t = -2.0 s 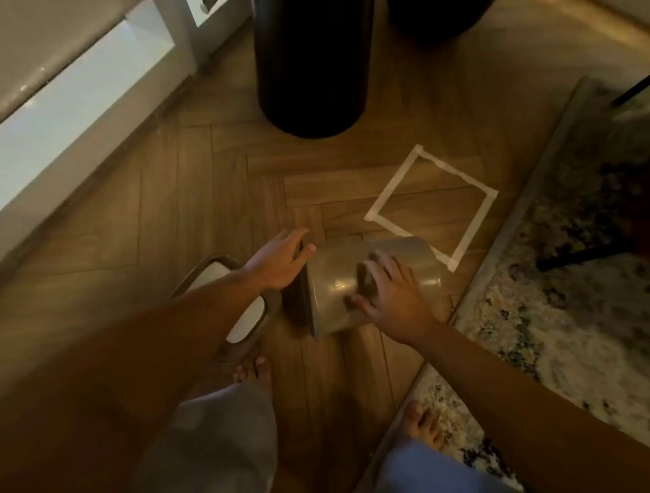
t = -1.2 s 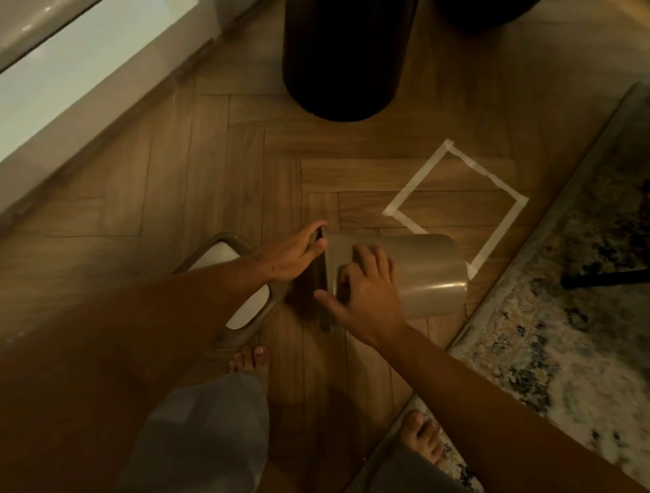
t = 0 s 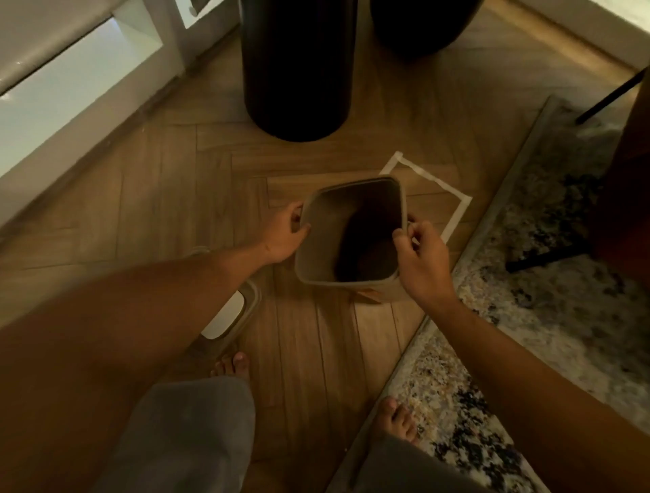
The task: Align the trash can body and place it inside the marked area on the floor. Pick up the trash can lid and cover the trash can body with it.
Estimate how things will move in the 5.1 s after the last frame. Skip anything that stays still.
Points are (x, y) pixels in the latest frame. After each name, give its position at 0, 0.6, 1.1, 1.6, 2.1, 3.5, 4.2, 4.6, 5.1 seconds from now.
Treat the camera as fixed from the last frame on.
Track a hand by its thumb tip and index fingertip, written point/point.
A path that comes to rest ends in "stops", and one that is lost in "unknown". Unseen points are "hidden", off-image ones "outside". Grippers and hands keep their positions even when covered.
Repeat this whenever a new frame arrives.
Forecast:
taupe plastic trash can body: (357, 236) (419, 252) (423, 260) (445, 302) stops
taupe trash can lid with white swing flap: (222, 310) (222, 310) (222, 310) (222, 310) (222, 310) (224, 260) (291, 158) (413, 193) (416, 224)
left hand: (311, 223)/(307, 205) (361, 213)/(364, 187) (367, 217)/(371, 193) (329, 197)/(332, 188) (193, 220)/(198, 215) (150, 240)/(161, 234) (182, 104)/(186, 96) (338, 136)/(338, 139) (400, 131)/(414, 174)
right hand: (399, 229)/(402, 244) (450, 264)/(454, 268) (443, 276)/(463, 257) (447, 203)/(462, 178) (313, 178)/(318, 163) (236, 249)/(259, 223) (289, 193)/(309, 143) (342, 283)/(360, 219) (469, 241)/(456, 224)

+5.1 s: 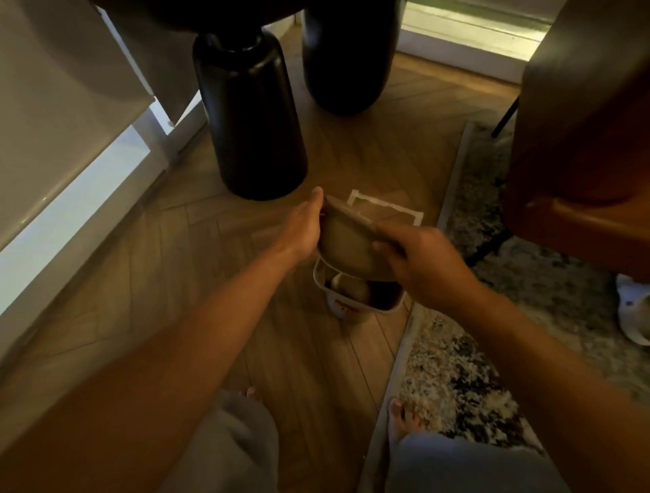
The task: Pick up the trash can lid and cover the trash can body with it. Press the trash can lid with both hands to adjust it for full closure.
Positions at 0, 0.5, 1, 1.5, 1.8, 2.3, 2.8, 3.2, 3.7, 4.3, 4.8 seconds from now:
taupe trash can lid with white swing flap: (361, 242) (391, 221) (371, 196) (360, 221) (368, 236) (368, 240) (367, 252) stops
left hand: (320, 185)/(339, 208) (328, 195)/(335, 196) (338, 197)/(329, 191) (336, 224)/(324, 209) (346, 238)/(330, 217) (344, 240)/(329, 231) (340, 247)/(335, 237) (337, 251)/(336, 242) (337, 264)/(332, 248) (337, 278)/(330, 250) (343, 260)/(326, 223)
right hand: (377, 243)/(369, 234) (430, 194)/(423, 191) (426, 183)/(422, 191) (400, 208)/(397, 209) (404, 223)/(399, 223) (402, 241)/(411, 231) (395, 265)/(403, 249) (392, 276)/(399, 264) (387, 286)/(398, 270) (382, 296)/(399, 263) (383, 281)/(416, 233)

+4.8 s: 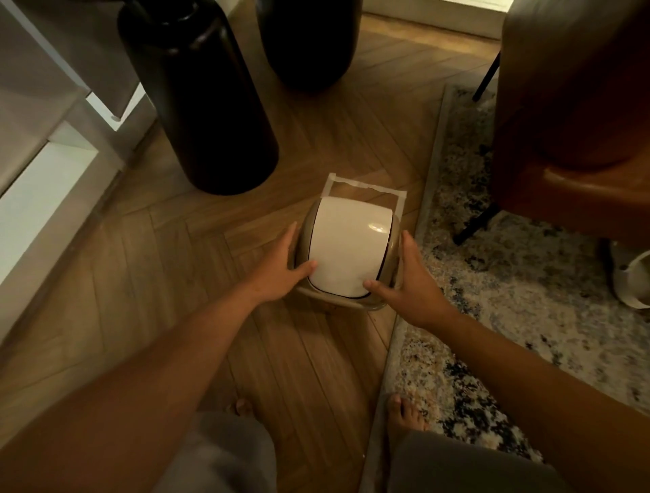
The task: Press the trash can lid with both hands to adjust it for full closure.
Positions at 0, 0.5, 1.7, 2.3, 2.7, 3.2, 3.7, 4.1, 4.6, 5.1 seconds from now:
taupe plastic trash can body: (340, 305) (340, 305) (346, 267) (366, 197) (371, 164) (363, 144) (366, 144) (368, 143) (372, 146) (376, 163)
taupe trash can lid with white swing flap: (349, 248) (348, 250) (347, 240) (362, 191) (371, 152) (372, 122) (372, 117) (373, 118) (375, 131) (375, 153)
left hand: (318, 260)/(295, 219) (312, 256)/(300, 218) (328, 244)/(305, 223) (349, 201)/(323, 178) (357, 157)/(335, 139) (359, 124)/(338, 113) (359, 122)/(342, 109) (363, 135)/(343, 111) (359, 151)/(344, 126) (353, 189)/(344, 145)
right hand: (363, 280)/(396, 222) (363, 283)/(393, 220) (358, 265)/(387, 231) (373, 212)/(400, 187) (380, 169)/(405, 150) (380, 138)/(403, 124) (375, 137)/(404, 117) (375, 142)/(403, 117) (377, 158)/(405, 128) (377, 184)/(411, 146)

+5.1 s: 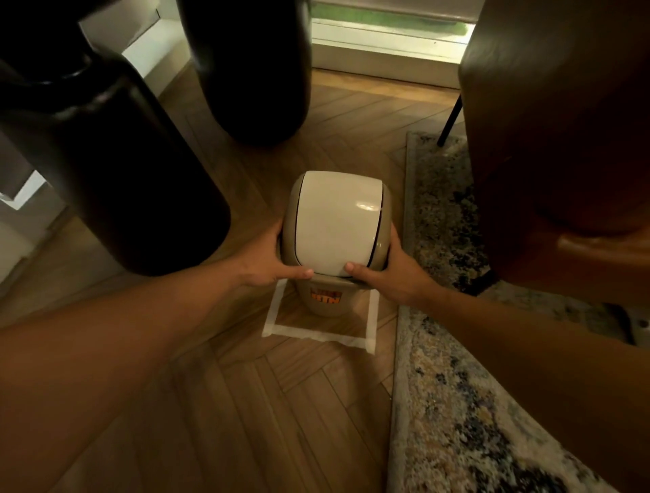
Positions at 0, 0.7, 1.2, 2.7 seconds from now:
taupe plastic trash can body: (328, 295) (326, 314) (329, 297) (327, 287)
taupe trash can lid with white swing flap: (338, 226) (336, 242) (339, 226) (338, 218)
left hand: (314, 274)/(299, 215) (308, 300)/(285, 227) (312, 284)/(283, 204) (305, 273)/(290, 189)
right hand: (344, 268)/(381, 212) (359, 313)/(391, 240) unknown

